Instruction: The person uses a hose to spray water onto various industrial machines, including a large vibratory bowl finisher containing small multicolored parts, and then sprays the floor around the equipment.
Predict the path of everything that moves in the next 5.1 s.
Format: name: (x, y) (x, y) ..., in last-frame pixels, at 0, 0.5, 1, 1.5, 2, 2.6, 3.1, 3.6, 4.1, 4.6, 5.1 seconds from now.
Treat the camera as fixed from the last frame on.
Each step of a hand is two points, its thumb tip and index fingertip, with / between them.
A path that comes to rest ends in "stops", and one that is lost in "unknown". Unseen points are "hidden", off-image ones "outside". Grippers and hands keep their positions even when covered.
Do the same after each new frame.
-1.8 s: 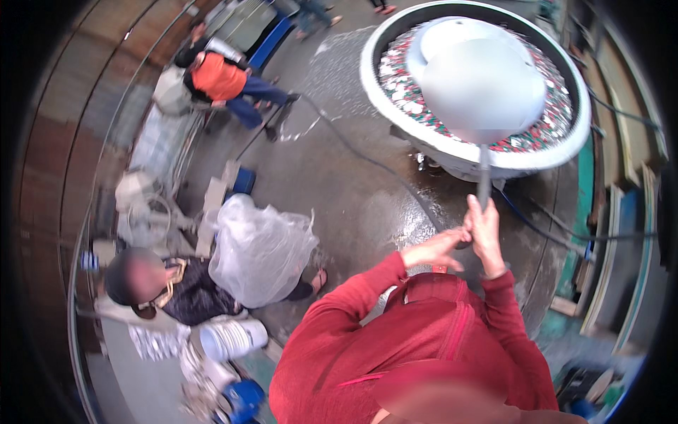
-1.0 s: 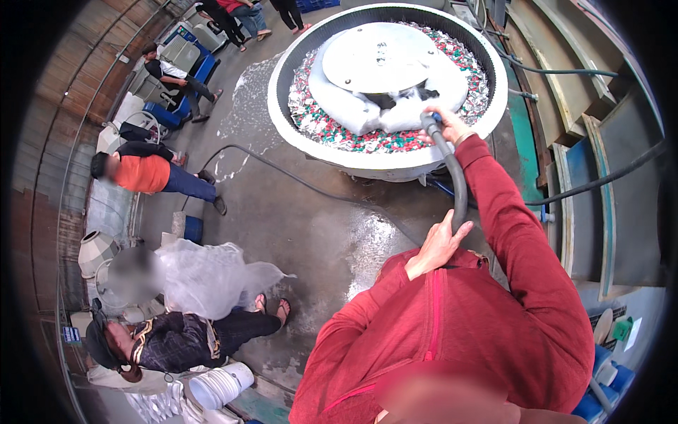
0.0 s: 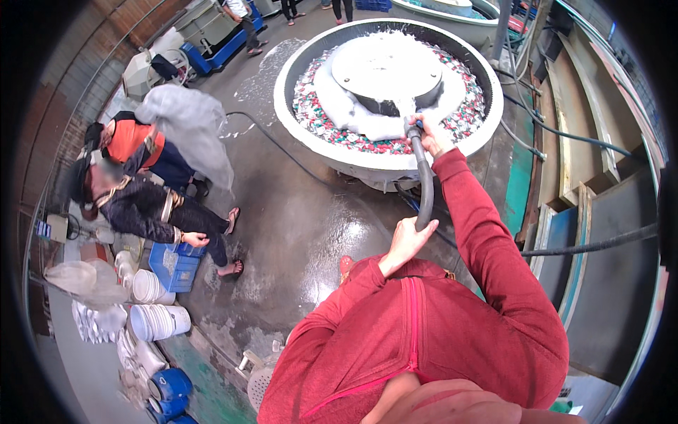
dark gray hose with blue valve nozzle: (426, 178) (369, 168) (312, 143) (305, 157) (319, 171) (377, 166) (374, 153) (322, 147) (301, 138) (337, 163) (398, 167)
left hand: (438, 226)/(425, 234) (381, 212)/(372, 224) (311, 189)/(308, 203) (295, 192)/(295, 204) (305, 199)/(300, 210) (367, 205)/(362, 216) (367, 197)/(357, 207) (331, 182)/(322, 198) (302, 176)/(296, 192) (318, 192)/(312, 201) (379, 211)/(372, 216)
right hand: (414, 120)/(410, 123) (359, 130)/(355, 131) (312, 105)/(314, 102) (307, 121)/(309, 120) (329, 128)/(331, 129) (381, 123)/(381, 125) (377, 112)/(378, 104) (317, 105)/(320, 108) (299, 96)/(302, 93) (354, 129)/(354, 131) (412, 123)/(415, 117)

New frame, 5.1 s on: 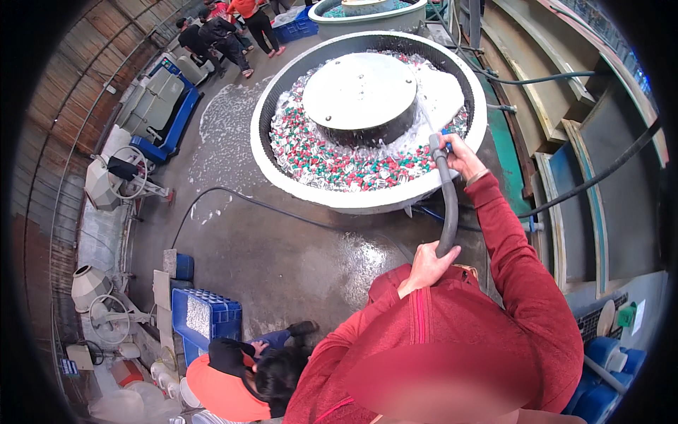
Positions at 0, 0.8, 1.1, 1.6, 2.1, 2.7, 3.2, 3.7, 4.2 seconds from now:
dark gray hose with blue valve nozzle: (450, 197) (399, 206) (343, 196) (335, 175) (316, 186) (296, 185) (403, 199) (451, 193) (467, 165)
left hand: (457, 250)/(448, 257) (435, 241)/(431, 256) (369, 237)/(366, 243) (325, 220)/(327, 224) (318, 224)/(319, 231) (302, 217)/(308, 230) (390, 237)/(382, 243) (457, 244)/(449, 242) (483, 201)/(471, 215)
right hand: (441, 144)/(437, 136) (359, 164)/(356, 161) (319, 148)/(318, 145) (319, 143)/(319, 141) (302, 144)/(302, 142) (284, 148)/(283, 147) (407, 156)/(409, 154) (441, 141)/(435, 136) (450, 117)/(448, 119)

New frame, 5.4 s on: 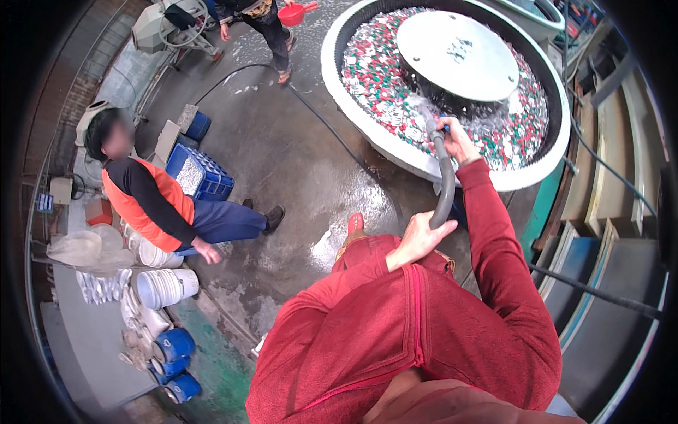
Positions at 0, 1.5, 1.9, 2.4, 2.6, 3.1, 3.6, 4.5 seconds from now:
dark gray hose with blue valve nozzle: (447, 174) (472, 173) (484, 171) (477, 173) (452, 144) (389, 92) (407, 143) (533, 161)
left hand: (454, 223)/(441, 229) (442, 211)/(440, 209) (464, 205)/(453, 207) (470, 201)/(455, 209) (451, 184)/(437, 191) (367, 116)/(374, 141) (380, 147)/(373, 172) (533, 199)/(521, 206)
right hand: (441, 124)/(440, 124) (493, 136)/(491, 130) (504, 132)/(503, 126) (487, 134)/(489, 135) (451, 99)/(452, 97) (389, 52)/(390, 54) (424, 118)/(425, 119) (535, 123)/(532, 121)

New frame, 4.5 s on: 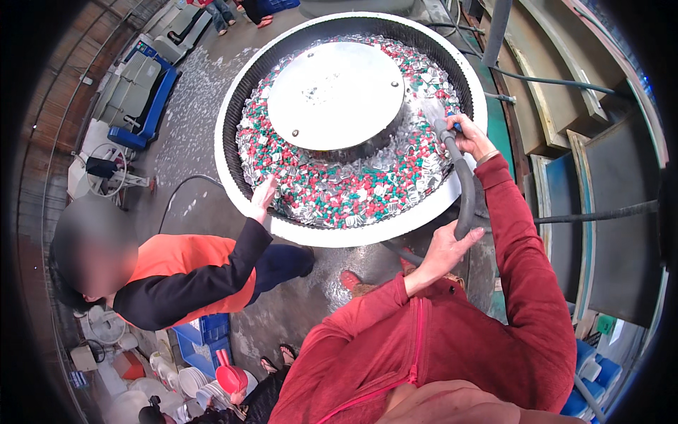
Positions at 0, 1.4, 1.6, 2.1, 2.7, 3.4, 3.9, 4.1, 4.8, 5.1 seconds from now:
dark gray hose with blue valve nozzle: (465, 176) (335, 224) (304, 215) (283, 209) (274, 223) (399, 254) (353, 237) (316, 240) (232, 214) (225, 215)
left hand: (480, 232)/(472, 240) (348, 267)/(353, 280) (314, 262)/(323, 276) (286, 262)/(291, 271) (270, 265)/(281, 274) (369, 318)/(366, 311) (349, 279)/(362, 287) (341, 285)/(339, 288) (213, 262)/(228, 270) (200, 256)/(215, 267)
right hand: (449, 123)/(445, 122) (316, 189)/(316, 188) (283, 176)/(283, 175) (267, 158)/(270, 159) (262, 177)/(265, 177) (415, 191)/(415, 189) (329, 204)/(330, 204) (285, 201)/(282, 201) (235, 171)/(238, 170) (230, 165)/(234, 162)

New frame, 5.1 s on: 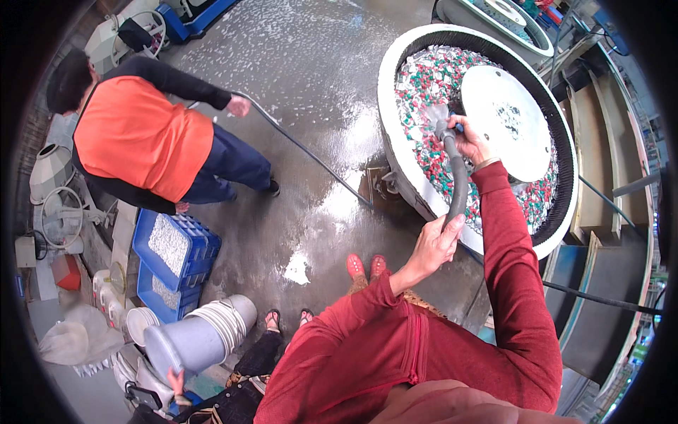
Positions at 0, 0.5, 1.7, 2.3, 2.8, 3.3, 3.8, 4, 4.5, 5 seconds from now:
dark gray hose with blue valve nozzle: (460, 175) (457, 181) (400, 77) (424, 181) (442, 216) (402, 128) (436, 189) (409, 136) (343, 82) (334, 66)
left hand: (460, 215)/(457, 236) (472, 219)/(461, 225) (364, 83)/(354, 90) (374, 159)/(376, 163) (414, 212)/(409, 210) (391, 136)/(382, 141) (396, 174)/(394, 178) (368, 130)/(371, 138) (307, 91)/(303, 96) (301, 57)/(293, 71)
right hand: (451, 120)/(447, 118) (447, 131)/(446, 133) (441, 59)/(440, 61) (467, 184)/(465, 185) (476, 206)/(472, 206) (437, 110)/(433, 113) (472, 182)/(464, 183) (435, 130)/(430, 133) (396, 62)/(396, 67) (402, 68)/(418, 72)

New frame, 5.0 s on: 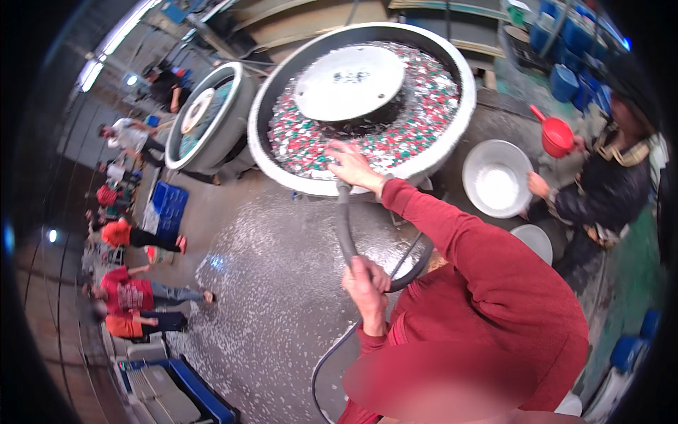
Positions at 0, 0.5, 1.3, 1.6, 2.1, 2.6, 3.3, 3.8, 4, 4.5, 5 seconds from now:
dark gray hose with blue valve nozzle: (344, 231) (330, 218) (308, 306) (318, 302) (299, 278) (263, 266) (228, 319) (196, 306) (184, 307) (206, 323) (220, 370)
left hand: (353, 257)/(368, 267) (336, 255)/(356, 267) (314, 329)/(329, 331) (326, 323)/(331, 326) (293, 281)/(298, 288) (254, 269)/(259, 276) (222, 313)/(230, 316) (188, 305)/(195, 305) (180, 301)/(184, 303) (188, 320)/(191, 320) (203, 365)/(206, 364)
right hand: (329, 166)/(328, 153) (333, 168)/(324, 167) (268, 257)/(273, 264) (287, 254)/(298, 261) (290, 254)/(295, 253) (259, 259)/(259, 255) (223, 321)/(223, 322) (192, 312)/(193, 312) (182, 313)/(183, 313) (217, 331)/(218, 331) (230, 379)/(231, 379)

